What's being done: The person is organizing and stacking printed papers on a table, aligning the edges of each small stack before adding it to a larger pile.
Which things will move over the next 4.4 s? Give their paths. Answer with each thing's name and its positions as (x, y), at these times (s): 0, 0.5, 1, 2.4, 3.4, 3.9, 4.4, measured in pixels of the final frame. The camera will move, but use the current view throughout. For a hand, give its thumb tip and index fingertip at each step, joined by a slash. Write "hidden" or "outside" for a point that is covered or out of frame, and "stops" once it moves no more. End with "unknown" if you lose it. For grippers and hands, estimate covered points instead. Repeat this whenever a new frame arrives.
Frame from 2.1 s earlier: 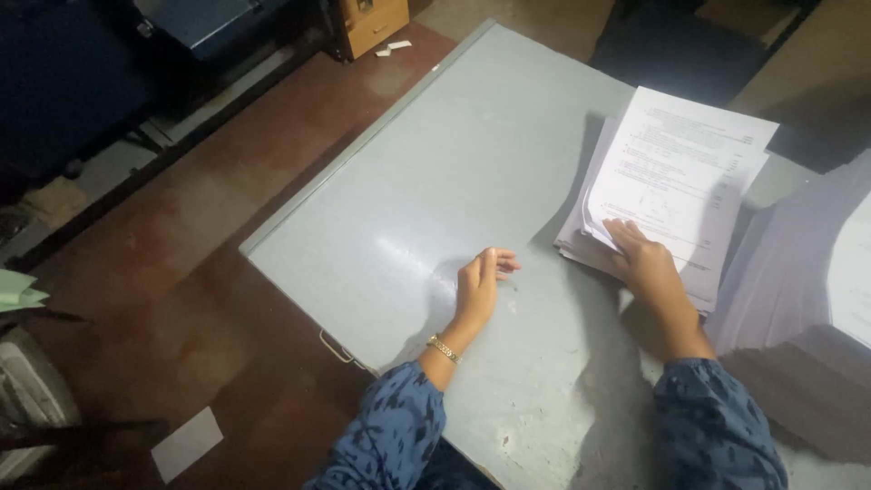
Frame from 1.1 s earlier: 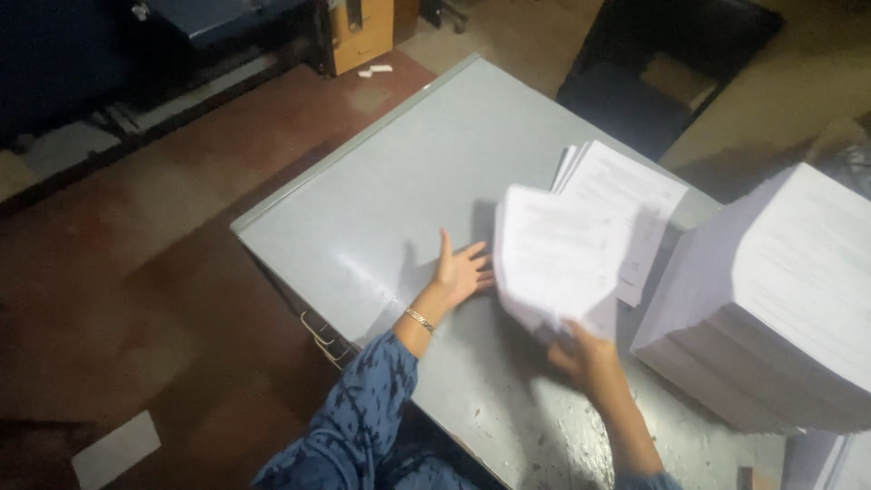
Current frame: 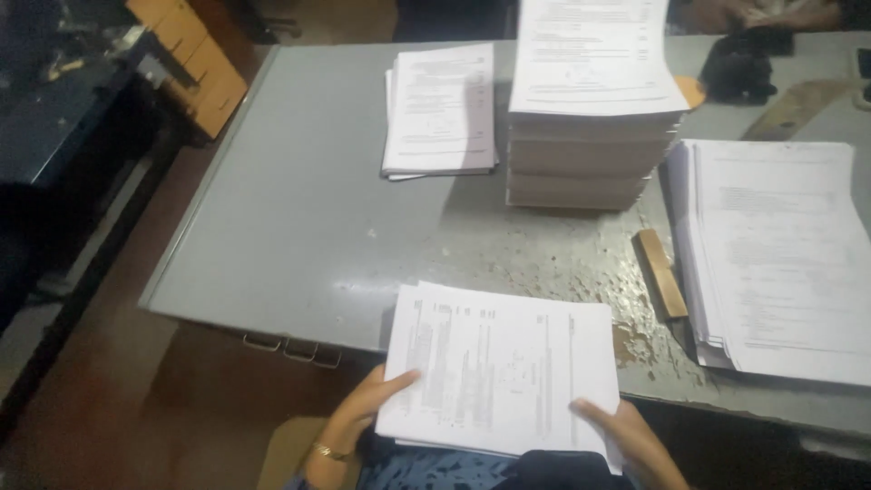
sheaf of printed papers: (499, 373) (553, 314) (549, 336) (568, 316) (513, 305) (507, 305) (505, 307)
flat wooden block: (661, 274) (661, 274) (661, 274) (661, 274) (661, 274) (633, 249) (405, 306)
left hand: (415, 378)/(421, 364) (431, 335)/(419, 306) (440, 349)/(406, 261) (438, 295)/(424, 300) (437, 328)/(428, 335) (420, 353)/(422, 367) (432, 364)/(436, 368)
right hand: (590, 398)/(580, 404) (618, 372)/(627, 371) (682, 295)/(670, 264) (643, 327)/(667, 311) (604, 332)/(626, 324) (638, 262)/(635, 269) (438, 322)/(421, 306)

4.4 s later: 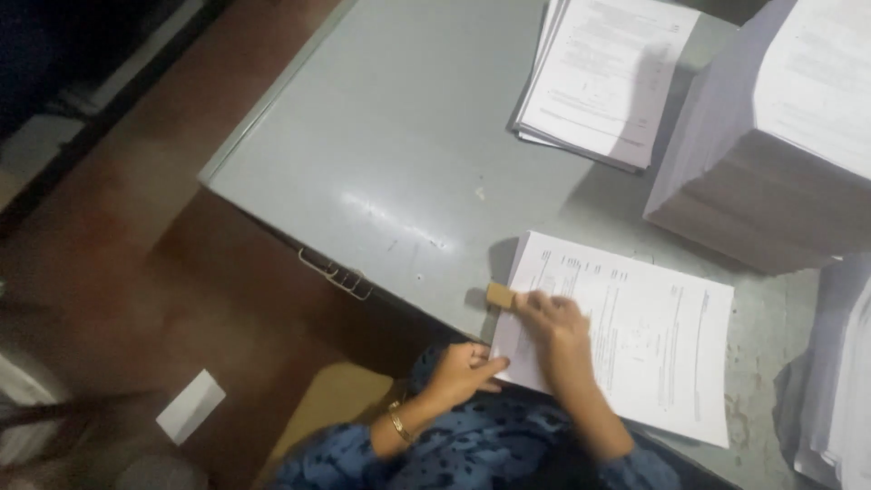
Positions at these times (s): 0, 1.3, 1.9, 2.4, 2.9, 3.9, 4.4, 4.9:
sheaf of printed papers: (615, 338) (612, 332) (615, 338) (563, 391) (659, 367) (663, 385) (645, 348) (615, 331)
flat wooden block: (524, 304) (639, 355) (799, 400) (793, 419) stops
left hand: (508, 362)/(507, 365) (502, 359)/(499, 359) (515, 371)/(507, 357) (472, 373)/(473, 359) (515, 338)/(511, 301) (540, 317)/(525, 298) (512, 323)/(518, 311) (512, 313)/(492, 326)
right hand: (533, 322)/(520, 299) (635, 373)/(644, 361) (757, 411)/(767, 389) (645, 449)/(618, 445) (680, 451)/(687, 431) (683, 422)/(694, 412) (670, 421)/(678, 424) (675, 414)/(690, 402)

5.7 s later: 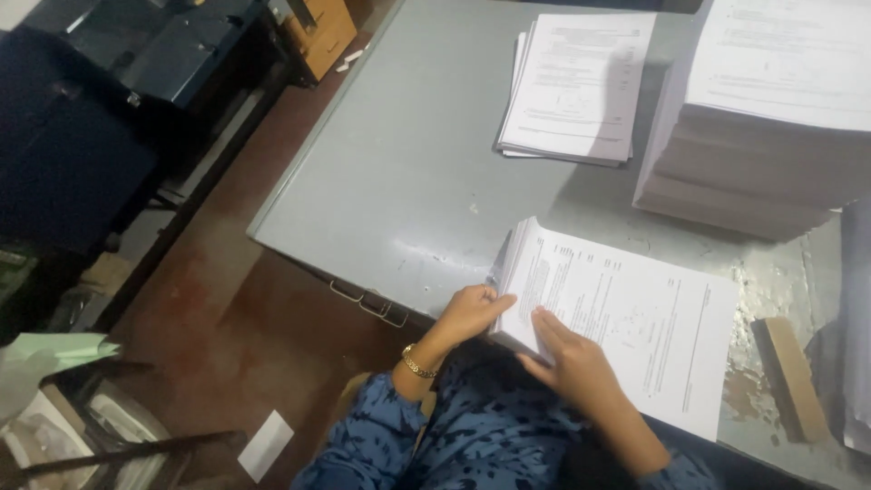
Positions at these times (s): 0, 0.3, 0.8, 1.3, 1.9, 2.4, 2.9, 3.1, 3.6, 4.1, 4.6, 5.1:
sheaf of printed papers: (619, 327) (619, 323) (614, 318) (616, 318) (616, 317) (610, 314) (586, 319) (582, 322) (584, 317) (582, 312) (605, 325) (597, 325)
left hand: (511, 298)/(499, 314) (491, 307)/(519, 316) (543, 366)/(540, 332) (544, 366)/(537, 326) (544, 367)/(529, 319) (536, 352)/(519, 359) (495, 344)/(487, 376) (491, 349)/(495, 383) (615, 331)/(621, 352) (635, 338)/(633, 346) (632, 335)/(635, 350) (653, 347)/(634, 341)
right hand: (523, 360)/(536, 314) (543, 354)/(548, 310) (540, 347)/(549, 317) (545, 344)/(548, 325) (568, 345)/(558, 335) (562, 350)/(554, 302) (654, 447)/(625, 439) (680, 452)/(653, 452) (657, 415)/(646, 418) (639, 397)/(676, 367) (635, 403)/(662, 360) (631, 416)/(642, 365)

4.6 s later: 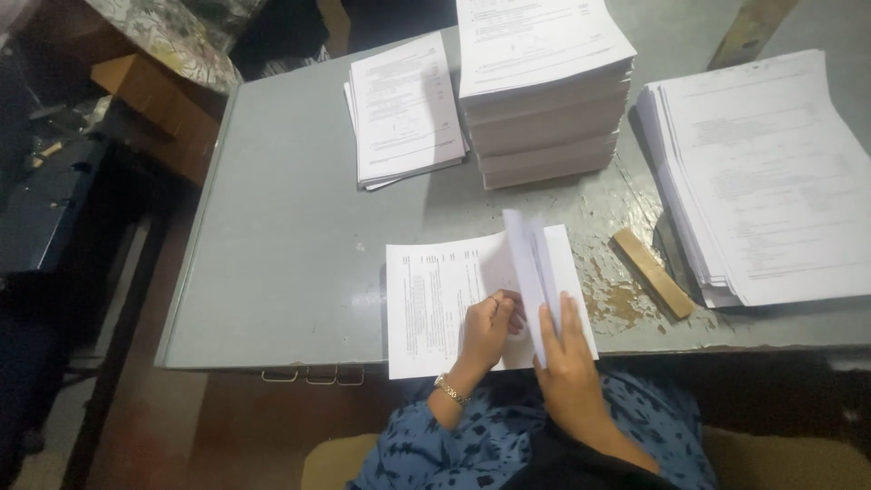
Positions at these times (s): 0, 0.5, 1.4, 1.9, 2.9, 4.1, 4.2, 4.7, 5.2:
left hand: (509, 296)/(525, 306) (532, 298)/(522, 299) (527, 299)/(519, 315) (528, 298)/(519, 310) (523, 300)/(515, 305) (521, 303)/(515, 309) (519, 303)/(515, 308) stops
right hand: (543, 351)/(542, 305) (543, 364)/(529, 316) (606, 278)/(555, 274) (572, 317)/(562, 274) (574, 315)/(559, 274) (574, 311)/(559, 275) (574, 308)/(559, 276) (572, 304)/(556, 275) (569, 303)/(554, 273)

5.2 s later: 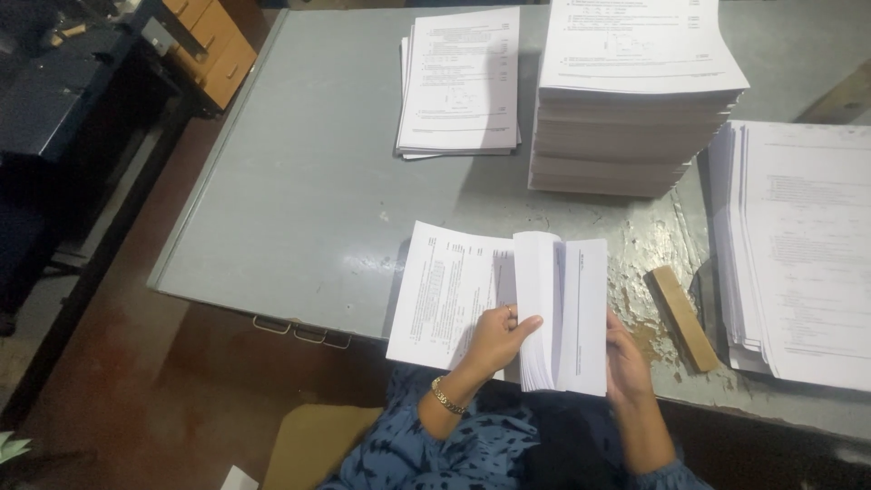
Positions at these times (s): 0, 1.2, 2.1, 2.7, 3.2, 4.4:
sheaf of printed papers: (501, 308) (501, 309) (503, 309) (505, 311) (505, 310) (549, 343)
left hand: (540, 320)/(535, 329) (535, 320)/(532, 315) (531, 321)/(540, 313) (527, 323)/(541, 315) (524, 325)/(547, 306) (422, 331)/(426, 305)
right hand: (595, 329)/(585, 294) (598, 330)/(588, 296) (598, 330)/(589, 297) (603, 329)/(591, 303) (628, 323)/(591, 303) (638, 395)/(659, 333)

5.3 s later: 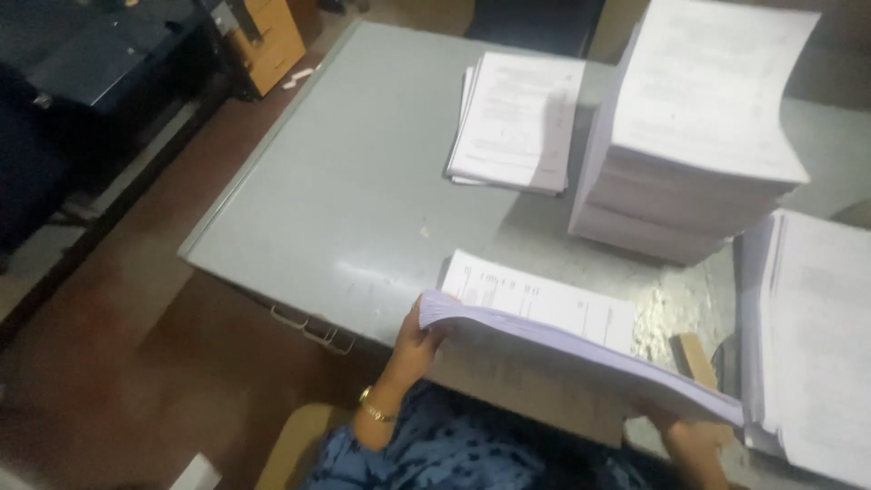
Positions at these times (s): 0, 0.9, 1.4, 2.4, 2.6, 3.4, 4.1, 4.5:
sheaf of printed papers: (572, 367) (621, 242) (760, 47) (704, 84) (699, 78) (702, 81) (713, 85) (713, 85)
left hand: (448, 319)/(453, 303) (476, 293)/(499, 291) (504, 332)/(514, 327) (502, 332)/(512, 326) (501, 330)/(511, 326) (503, 329)/(513, 327) (499, 328)/(510, 320) (580, 192)/(575, 143)
right hand: (643, 399)/(661, 376) (660, 340)/(661, 315) (737, 115)/(747, 119) (692, 149)/(703, 145) (698, 141)/(703, 145) (681, 155)/(694, 178) (717, 206)/(718, 184) (790, 192)/(850, 154)

